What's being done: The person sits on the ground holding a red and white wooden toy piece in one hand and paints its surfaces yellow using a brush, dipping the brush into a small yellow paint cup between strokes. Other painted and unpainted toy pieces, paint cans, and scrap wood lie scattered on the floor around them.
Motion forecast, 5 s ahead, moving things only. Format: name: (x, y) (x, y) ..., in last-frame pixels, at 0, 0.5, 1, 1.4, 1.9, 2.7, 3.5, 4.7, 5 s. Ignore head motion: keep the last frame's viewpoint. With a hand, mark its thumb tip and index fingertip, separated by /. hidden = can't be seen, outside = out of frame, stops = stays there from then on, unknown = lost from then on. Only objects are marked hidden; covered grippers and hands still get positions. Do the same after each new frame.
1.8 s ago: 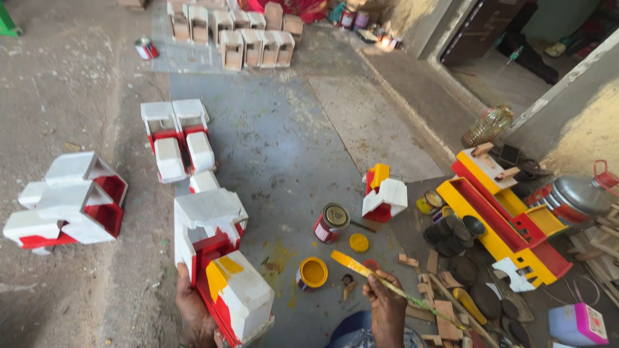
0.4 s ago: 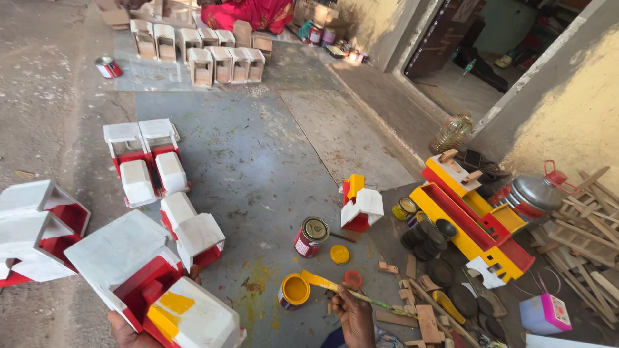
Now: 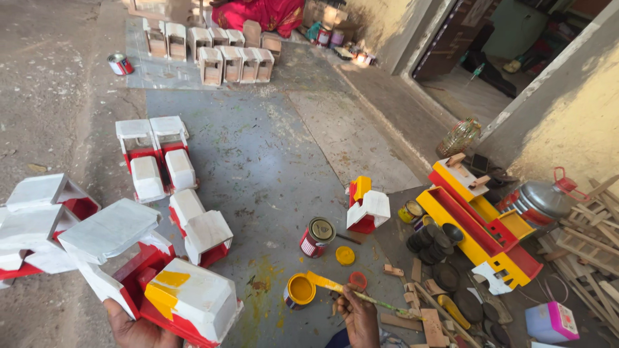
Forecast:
red and white wooden toy truck cab: (147, 274) (157, 271) (140, 279) (138, 281) (154, 277) (199, 279) (207, 283) stops
long paintbrush: (366, 298) (363, 300) (340, 301) (321, 295) (331, 293) (322, 340) outside outside outside
left hand: (101, 302)/(132, 261) (105, 294)/(138, 253) (87, 312)/(129, 267) (86, 315)/(126, 268) (105, 304)/(141, 261) (137, 295)/(179, 256) (147, 293)/(188, 258) stops
right hand: (346, 281)/(346, 278) (337, 283)/(340, 276) (313, 287)/(317, 282) (296, 283)/(299, 276) (308, 284)/(313, 276) (289, 324)/(296, 316) (275, 333)/(277, 327) (270, 343)/(272, 336) outside/(310, 339)

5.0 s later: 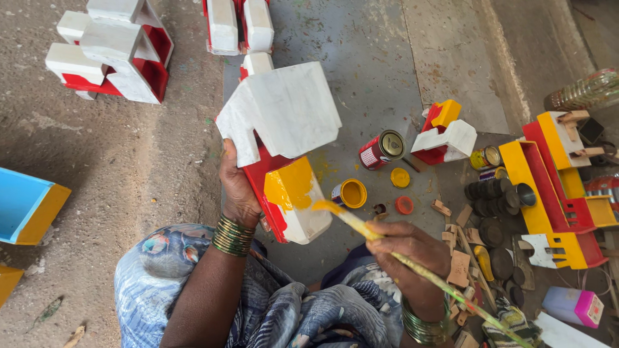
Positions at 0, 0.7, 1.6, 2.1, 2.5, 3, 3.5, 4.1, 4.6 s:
red and white wooden toy truck cab: (278, 155) (278, 155) (265, 150) (267, 149) (264, 145) (253, 141) (240, 135) (240, 135) (255, 134)
long paintbrush: (421, 271) (429, 268) (428, 260) (407, 266) (456, 273) (395, 207) (388, 202) (401, 200) (460, 232)
left hand: (224, 143)/(260, 123) (224, 143)/(261, 124) (213, 146)/(251, 122) (214, 145)/(251, 122) (209, 144)/(249, 118) (209, 141)/(243, 123) (205, 148)/(240, 127) (197, 141)/(228, 122) (206, 149)/(250, 115)
right hand: (368, 247)/(376, 241) (371, 240)/(379, 235) (358, 235)/(367, 230) (349, 236)/(357, 234) (393, 231)/(403, 226) (368, 192)/(373, 189) (360, 185)/(367, 183) (371, 189)/(379, 181) (434, 211)/(441, 206)

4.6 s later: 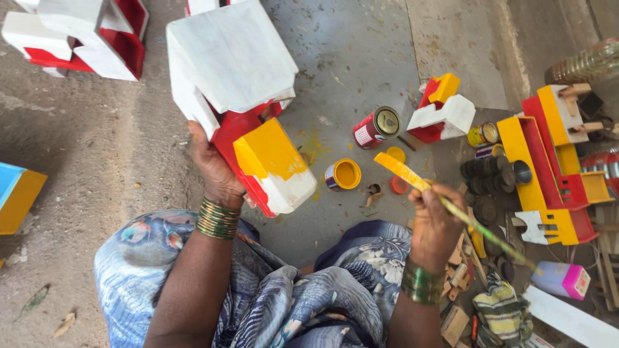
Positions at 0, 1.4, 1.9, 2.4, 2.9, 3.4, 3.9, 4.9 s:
red and white wooden toy truck cab: (240, 111) (259, 121) (258, 122) (252, 118) (261, 121) (263, 120) (274, 129) (271, 129)
long paintbrush: (455, 211) (404, 251) (410, 251) (434, 285) (439, 264) (418, 288) (408, 250) (381, 251)
left hand: (185, 128)/(234, 91) (202, 128)/(247, 99) (203, 131)/(245, 99) (197, 126)/(245, 94) (208, 126)/(248, 101) (208, 124)/(252, 103) (223, 130)/(266, 110) (221, 129)/(262, 108)
right hand: (429, 189)/(436, 184) (349, 220)/(355, 216) (353, 216)/(363, 211) (369, 256)/(380, 251) (365, 220)/(377, 216) (360, 261)/(366, 253) (333, 208)/(343, 206) (329, 218)/(338, 216)

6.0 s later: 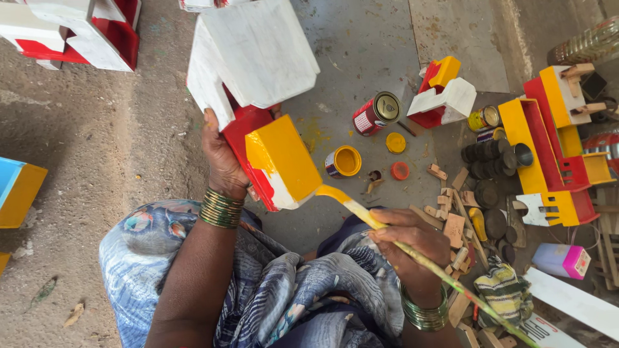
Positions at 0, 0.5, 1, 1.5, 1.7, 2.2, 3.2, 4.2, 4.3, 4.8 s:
red and white wooden toy truck cab: (257, 106) (253, 101) (252, 105) (256, 108) (253, 105) (239, 115) (244, 115) (262, 112) stops
long paintbrush: (424, 261) (409, 263) (408, 245) (376, 220) (388, 229) (401, 181) (384, 162) (381, 202) (384, 204) (402, 216)
left hand: (203, 113)/(247, 86) (201, 110)/(249, 87) (221, 102)/(241, 88) (232, 99)/(239, 93) (230, 100)/(241, 92) (215, 104)/(227, 91) (226, 112)/(224, 100) (242, 108)/(242, 97) stops
right hand: (366, 234)/(378, 227) (354, 234)/(364, 230) (354, 205)/(368, 200) (329, 187)/(334, 180) (343, 205)/(349, 200) (369, 166)/(376, 162) (357, 154)/(365, 146) (337, 181)/(347, 176) (338, 184)/(346, 180) (353, 192)/(362, 189)

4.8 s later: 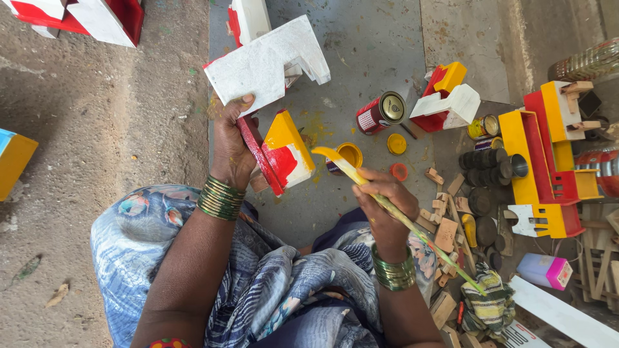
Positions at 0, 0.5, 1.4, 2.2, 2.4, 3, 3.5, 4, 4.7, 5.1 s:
red and white wooden toy truck cab: (268, 104) (268, 102) (274, 109) (276, 108) (276, 107) (276, 109) stops
long paintbrush: (401, 217) (390, 221) (368, 224) (365, 223) (365, 223) (366, 229) (372, 241) (388, 248) (364, 221) (365, 223)
left hand: (249, 100)/(249, 84) (251, 95)/(245, 77) (260, 102)/(229, 81) (262, 101)/(229, 79) (263, 100)/(227, 79) (264, 101)/(230, 80) (264, 102)/(229, 79) (265, 102)/(232, 81) stops
right hand: (354, 190)/(364, 187) (346, 199)/(353, 193) (325, 189)/(331, 186) (324, 190)/(328, 186) (324, 191)/(328, 187) (327, 198)/(330, 193) (332, 209)/(336, 205) (345, 210)/(352, 208) (324, 187)/(328, 184) (324, 190)/(328, 187)

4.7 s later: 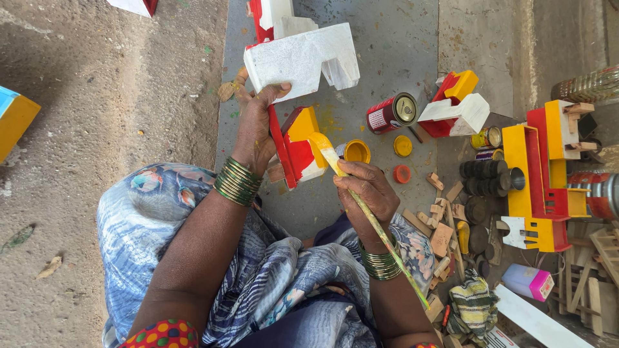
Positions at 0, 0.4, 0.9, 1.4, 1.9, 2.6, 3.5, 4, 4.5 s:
red and white wooden toy truck cab: (295, 102) (295, 101) (294, 102) (293, 102) (289, 91) (292, 96) (296, 98) stops
long paintbrush: (371, 218) (372, 220) (374, 233) (383, 263) (432, 244) (418, 193) (413, 186) (416, 184) (410, 177)
left hand: (287, 90)/(252, 66) (287, 90)/(250, 67) (286, 92)/(248, 68) (284, 90)/(250, 67) (273, 88)/(242, 50) (284, 90)/(239, 50) (290, 92)/(244, 55) (292, 94)/(250, 56) (294, 95)/(243, 56)
right hand: (333, 181)/(339, 179) (333, 185)/(339, 182) (336, 196)/(341, 193) (341, 220)/(348, 218) (371, 211)/(387, 203) (342, 182)/(364, 170) (338, 178)/(358, 166) (342, 177)/(361, 166) (338, 171)/(357, 161)

